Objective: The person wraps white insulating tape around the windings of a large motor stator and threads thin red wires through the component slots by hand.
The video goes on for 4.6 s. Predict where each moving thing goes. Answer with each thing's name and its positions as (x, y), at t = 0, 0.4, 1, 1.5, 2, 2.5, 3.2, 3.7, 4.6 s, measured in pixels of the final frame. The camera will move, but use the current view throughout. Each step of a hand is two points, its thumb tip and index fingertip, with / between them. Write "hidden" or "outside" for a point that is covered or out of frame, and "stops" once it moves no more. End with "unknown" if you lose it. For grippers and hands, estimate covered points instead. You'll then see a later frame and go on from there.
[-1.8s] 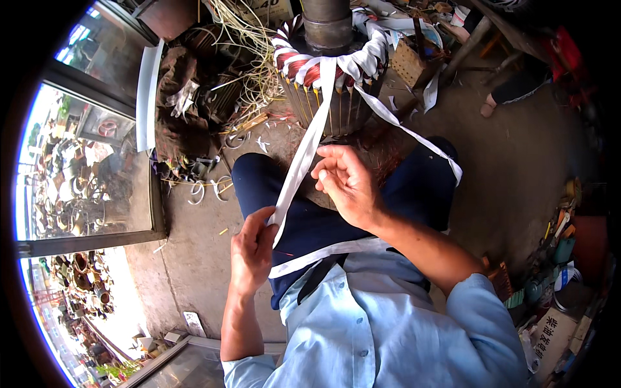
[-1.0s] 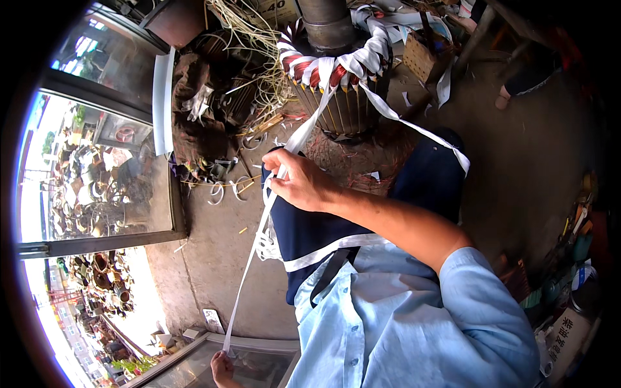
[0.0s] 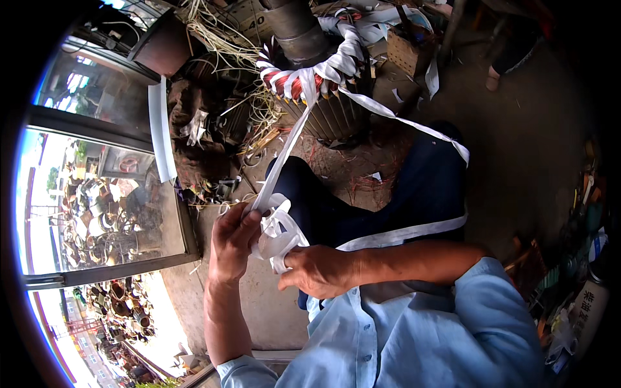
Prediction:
long white insulating tape: (277, 225) (257, 218) (282, 202) (303, 158) (238, 210) (279, 235) (228, 218) (283, 217) (254, 225)
left hand: (257, 214)/(266, 217) (222, 331)/(226, 335) (236, 265)/(242, 271) (304, 169)/(309, 176) (224, 245)/(233, 248) (210, 211)/(217, 216) (195, 282)/(199, 288) (212, 368)/(216, 369) (222, 285)/(228, 286)
right hand: (301, 282)/(287, 285) (258, 188)/(260, 181) (283, 211)/(277, 214) (317, 213)/(324, 209) (285, 153)/(283, 142) (585, 181)/(573, 169) (450, 143)/(447, 125) (303, 170)/(309, 165) (296, 169)/(298, 156)

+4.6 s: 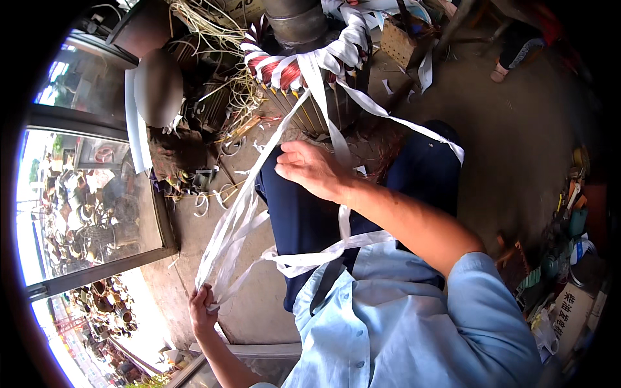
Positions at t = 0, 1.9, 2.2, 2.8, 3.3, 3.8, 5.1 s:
long white insulating tape: (233, 223) (275, 196) (273, 170) (266, 195) (268, 197) (259, 204) (252, 263)
left hand: (203, 289)/(209, 289) (230, 275)/(236, 280) (316, 179)/(314, 188) (301, 210)/(303, 215) (305, 214)/(306, 220) (292, 222)/(295, 228) (253, 298)/(256, 301)
right hand: (279, 169)/(281, 153) (280, 221)/(278, 216) (301, 253)/(303, 248) (335, 129)/(334, 115) (354, 93)/(346, 76) (344, 136)/(341, 132) (314, 61)/(296, 45)

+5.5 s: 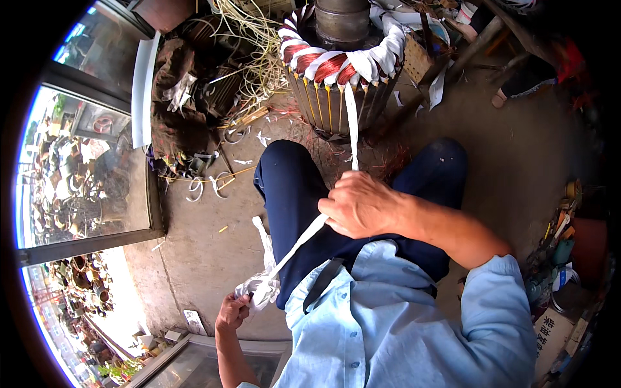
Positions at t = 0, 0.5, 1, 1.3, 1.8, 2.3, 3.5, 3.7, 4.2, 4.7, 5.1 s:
long white insulating tape: (277, 270) (402, 258) (437, 262) (463, 171) (341, 236) (334, 223) (395, 123) (397, 123) (364, 137) (370, 115) (351, 142)
thin red threading wire: hidden hidden hidden (386, 197) (382, 173) (368, 171) (404, 33) (389, 29) (376, 19) (368, 28) (341, 76)
left hand: (246, 294)/(248, 297) (215, 257)/(205, 252) (282, 247)/(275, 225) (387, 241)/(387, 176) (393, 184)/(386, 147) (339, 159)/(346, 160) (382, 94)/(386, 109) (384, 99)/(390, 115) (347, 125)/(349, 130) (342, 115)/(338, 96) (339, 114)/(341, 94)
right hand: (333, 217)/(341, 213) (543, 217)/(529, 207) (511, 207)/(518, 195) (409, 227)/(397, 208) (374, 204)/(367, 170) (383, 189)/(391, 163) (416, 30)/(412, 23) (404, 26)/(403, 26) (381, 16)/(383, 18) (389, 13)/(391, 16) (368, 38)/(367, 43)

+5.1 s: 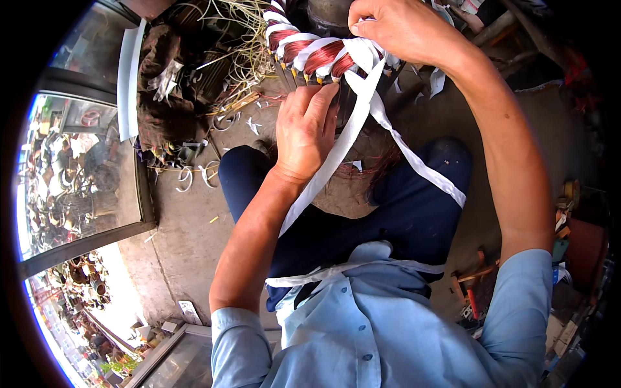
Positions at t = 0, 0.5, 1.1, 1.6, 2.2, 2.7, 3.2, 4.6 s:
long white insulating tape: (344, 144) (351, 127) (386, 199) (390, 254) (420, 268) (277, 159) (247, 195) (250, 202)
thin red threading wire: (334, 69) (283, 170) (246, 269) (157, 275) hidden hidden hidden hidden
left hand: (331, 109)/(334, 87) (349, 110)/(345, 104) (189, 294)/(206, 292) (133, 279)/(138, 281) (313, 113)/(316, 113) (249, 201)/(246, 201) (183, 355)/(186, 357) (226, 259)/(226, 264)
right hand: (368, 22)/(367, 28) (354, 36)/(358, 13) (384, 274)/(375, 226) (515, 252)/(510, 208) (589, 282)/(589, 272) (490, 185)/(500, 167) (296, 95)/(290, 98) (283, 216)/(274, 184)

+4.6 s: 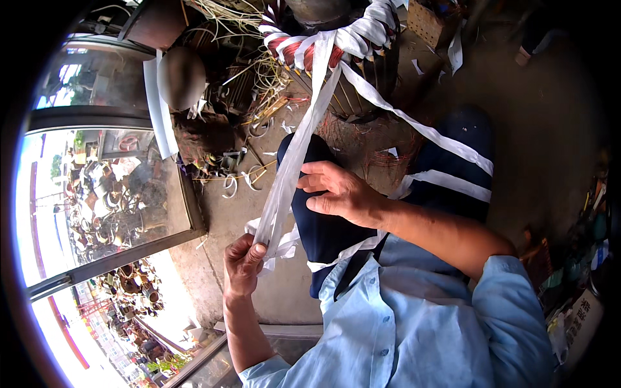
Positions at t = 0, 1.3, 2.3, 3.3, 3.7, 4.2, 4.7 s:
long white insulating tape: (281, 194) (293, 206) (324, 192) (295, 196) (333, 163) (286, 163) (275, 197)
left hand: (262, 246)/(263, 252) (257, 363)/(257, 363) (333, 141)/(340, 153) (242, 259)/(248, 261) (338, 101)/(349, 109) (268, 194)/(273, 193) (242, 273)/(244, 276)
right hand: (309, 201)/(301, 175) (293, 187)/(295, 179) (327, 298)/(328, 295) (294, 234)/(292, 233) (331, 285)/(332, 281) (421, 112)/(432, 76) (445, 103)/(406, 77)

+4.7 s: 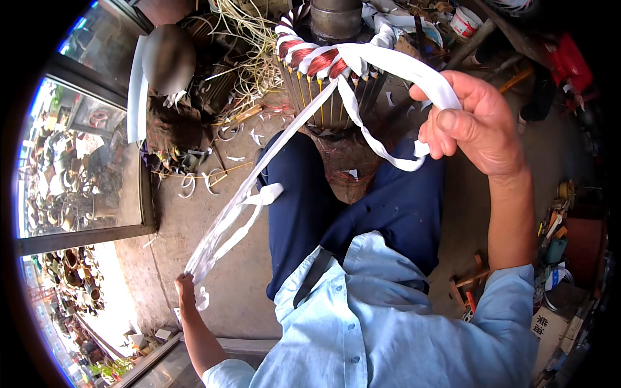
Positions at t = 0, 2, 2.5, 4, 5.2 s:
long white insulating tape: (243, 194) (263, 216) (263, 212) (263, 207) (270, 227)
left hand: (189, 277)/(190, 280) (250, 265)/(251, 263) (249, 265)/(250, 258) (243, 267)/(245, 267) (245, 313)/(247, 316)
right hand: (437, 111)/(407, 93) (352, 22)/(338, 18) (370, 23)/(354, 21) (336, 26)/(323, 12) (341, 41)/(342, 34)

